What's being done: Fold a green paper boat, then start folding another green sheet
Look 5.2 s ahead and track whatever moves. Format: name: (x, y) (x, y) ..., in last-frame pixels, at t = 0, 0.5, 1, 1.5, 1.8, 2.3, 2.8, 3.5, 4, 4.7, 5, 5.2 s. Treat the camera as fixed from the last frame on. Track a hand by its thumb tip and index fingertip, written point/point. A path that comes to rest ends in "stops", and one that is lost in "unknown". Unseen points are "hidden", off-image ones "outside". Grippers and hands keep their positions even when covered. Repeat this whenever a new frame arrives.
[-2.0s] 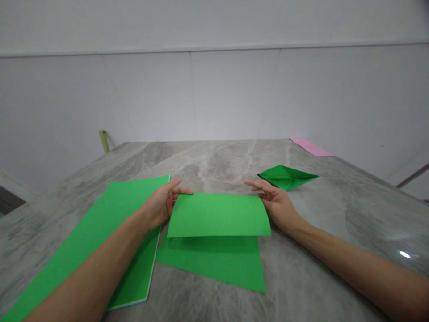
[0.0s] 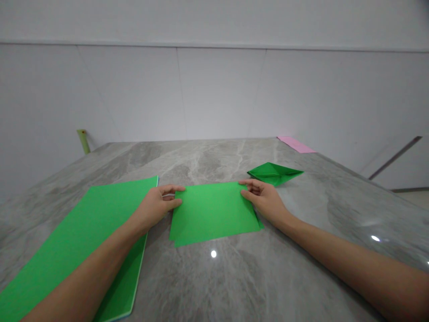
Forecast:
left hand: (186, 202)/(186, 192) (186, 204)/(187, 194) (185, 206)/(188, 195) (186, 206)/(184, 184) (186, 207)/(186, 187) (186, 208)/(187, 189) (185, 209)/(188, 189) (185, 210)/(188, 191) (185, 211)/(189, 192) (186, 211)/(189, 192) (186, 216)/(191, 192) (189, 218)/(193, 192)

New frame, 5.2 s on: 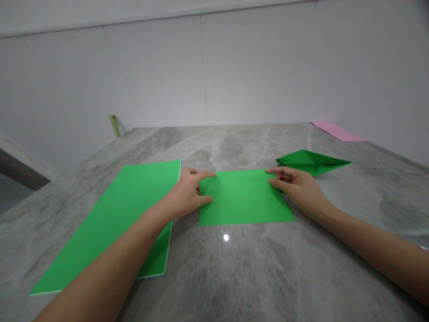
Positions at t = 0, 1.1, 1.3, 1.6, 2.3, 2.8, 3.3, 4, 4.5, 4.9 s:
left hand: (212, 200)/(215, 176) (226, 209)/(229, 182) (226, 209)/(229, 182) (226, 208)/(229, 182) (227, 209)/(229, 182) stops

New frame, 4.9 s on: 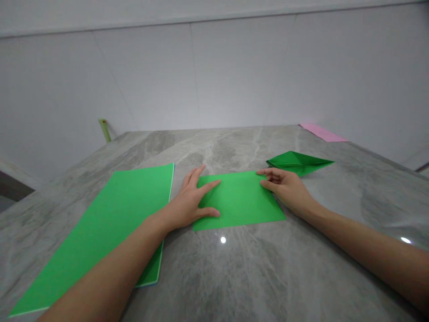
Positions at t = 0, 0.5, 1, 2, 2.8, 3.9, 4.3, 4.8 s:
right hand: (260, 181)/(256, 175) (260, 182)/(256, 175) (260, 181)/(256, 176) (262, 182)/(255, 175) (266, 180)/(255, 172) (241, 217)/(228, 195) (228, 208)/(220, 186) (225, 202)/(221, 182)

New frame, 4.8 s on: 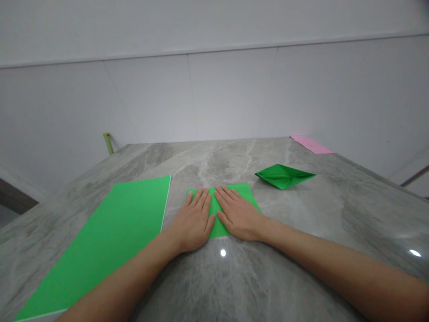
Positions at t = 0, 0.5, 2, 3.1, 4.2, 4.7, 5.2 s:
green paper sheet: (223, 210) (221, 209) (220, 209) (220, 210) (224, 261) stops
left hand: (216, 215)/(211, 195) (215, 213)/(208, 193) (212, 211)/(215, 192) (206, 205)/(193, 188) (214, 211)/(203, 223) (216, 213)/(200, 221) (211, 206)/(194, 215)
right hand: (217, 213)/(214, 193) (214, 209)/(213, 191) (215, 205)/(211, 191) (220, 199)/(234, 184) (213, 201)/(214, 204) (211, 206)/(214, 209) (210, 207)/(214, 210)

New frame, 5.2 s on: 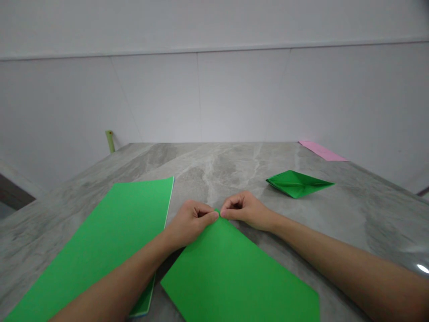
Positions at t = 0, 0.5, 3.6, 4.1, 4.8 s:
green paper sheet: (235, 282) (241, 290) (203, 275) (207, 280) (210, 240)
left hand: (220, 215)/(200, 224) (219, 223)/(204, 231) unknown
right hand: (219, 216)/(222, 220) (219, 228)/(223, 230) (223, 229)/(230, 233) (226, 225)/(236, 230) (230, 208)/(237, 214)

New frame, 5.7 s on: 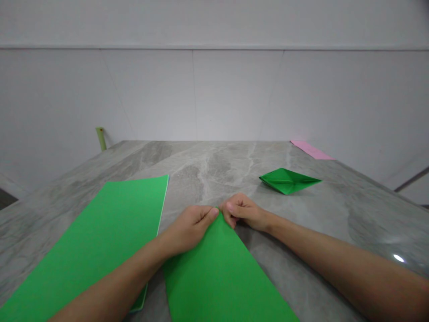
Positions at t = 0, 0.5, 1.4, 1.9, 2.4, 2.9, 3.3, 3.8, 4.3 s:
green paper sheet: (218, 277) (223, 276) (188, 246) (191, 268) (203, 272) (204, 274) (206, 265) (207, 273) (210, 281)
left hand: (219, 210)/(211, 232) (216, 205)/(202, 221) (178, 178)/(175, 193) (194, 191)/(183, 208) (215, 215)/(203, 228) (218, 220)/(202, 232) (217, 219)/(203, 231) (216, 219)/(202, 233) (218, 221)/(205, 233)
right hand: (226, 205)/(234, 230) (222, 213)/(235, 235) (223, 214)/(233, 229) (227, 202)/(236, 211) (217, 220)/(222, 219) (216, 220)/(222, 218) (215, 218)/(223, 217) (216, 212)/(221, 214) (214, 220)/(220, 219)

